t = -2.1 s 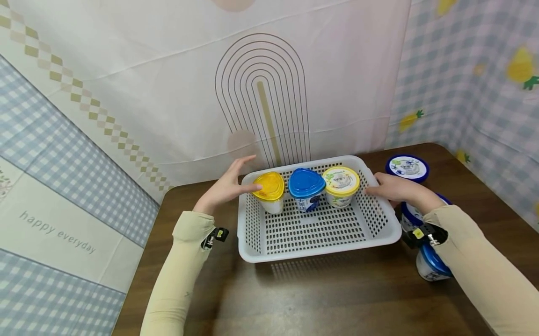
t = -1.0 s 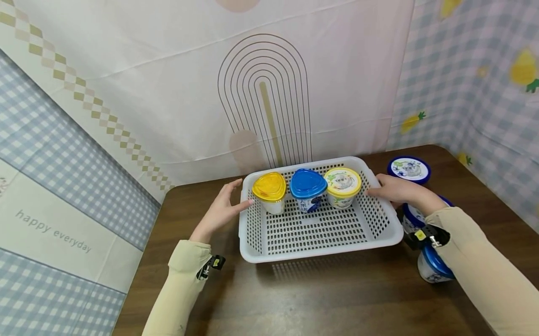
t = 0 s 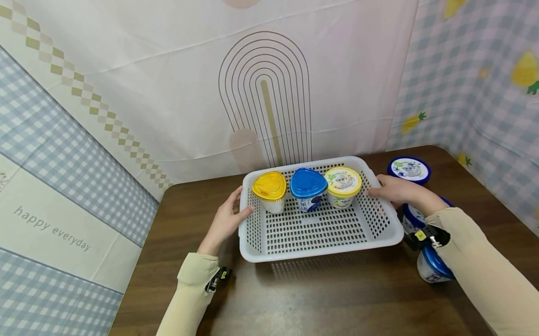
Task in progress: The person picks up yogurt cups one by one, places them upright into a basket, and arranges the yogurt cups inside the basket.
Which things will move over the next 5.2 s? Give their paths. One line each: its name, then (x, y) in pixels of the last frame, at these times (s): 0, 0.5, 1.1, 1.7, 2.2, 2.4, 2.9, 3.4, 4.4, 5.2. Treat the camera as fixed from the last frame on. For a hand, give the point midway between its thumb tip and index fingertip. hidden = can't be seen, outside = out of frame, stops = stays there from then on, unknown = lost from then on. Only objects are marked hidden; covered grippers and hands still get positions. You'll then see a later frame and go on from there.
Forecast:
right hand: (369, 188) (369, 189) (369, 190) (374, 179) (377, 174) (380, 172) (382, 169) (385, 166) (441, 179) (465, 208)

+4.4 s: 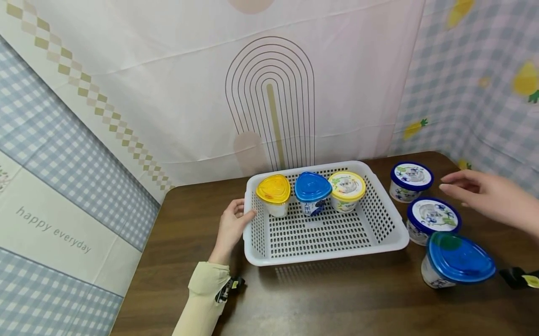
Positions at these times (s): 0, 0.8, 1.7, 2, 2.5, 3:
right hand: (445, 183) (469, 213) (460, 242) (460, 247) (462, 250) (463, 251)

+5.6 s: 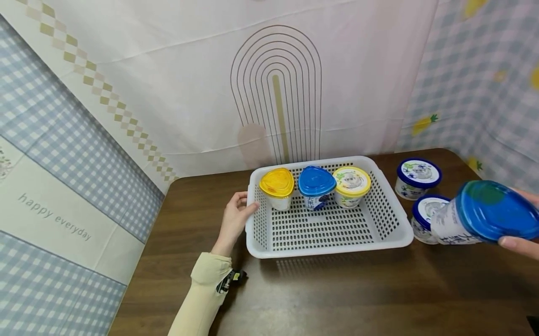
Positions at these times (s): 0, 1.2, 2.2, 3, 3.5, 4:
yogurt cup with blue triangular lid with green patch: hidden (467, 193) (425, 175) (373, 184) (352, 187) (331, 197)

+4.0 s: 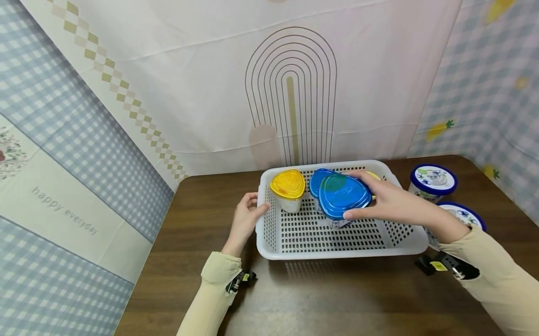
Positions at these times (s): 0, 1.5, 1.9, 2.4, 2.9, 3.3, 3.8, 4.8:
yogurt cup with blue triangular lid with green patch: (344, 200) (309, 218) (304, 218) (298, 220) (297, 221) (295, 222) (294, 223) (290, 224)
right hand: (346, 193) (312, 209) (307, 208) (301, 209) (300, 212) (299, 214) (297, 215) (294, 215)

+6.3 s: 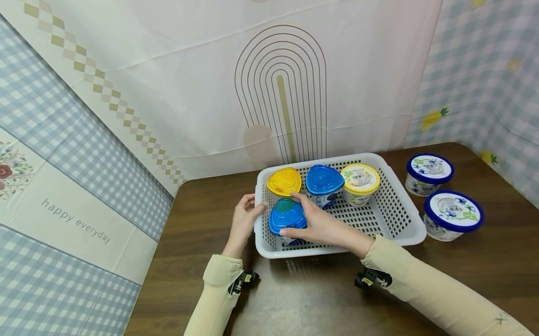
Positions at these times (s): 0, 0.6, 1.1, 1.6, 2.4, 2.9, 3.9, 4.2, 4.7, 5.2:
right hand: (288, 211) (293, 209) (301, 206) (311, 205) (338, 190) (355, 183) (416, 167) (429, 170) (445, 176) (458, 186)

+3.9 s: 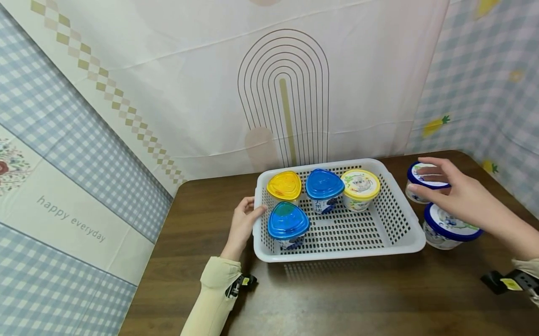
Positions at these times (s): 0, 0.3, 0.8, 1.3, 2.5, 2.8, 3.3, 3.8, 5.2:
right hand: (416, 173) (430, 177) (445, 183) (458, 193) (462, 211) (461, 213) (461, 216) stops

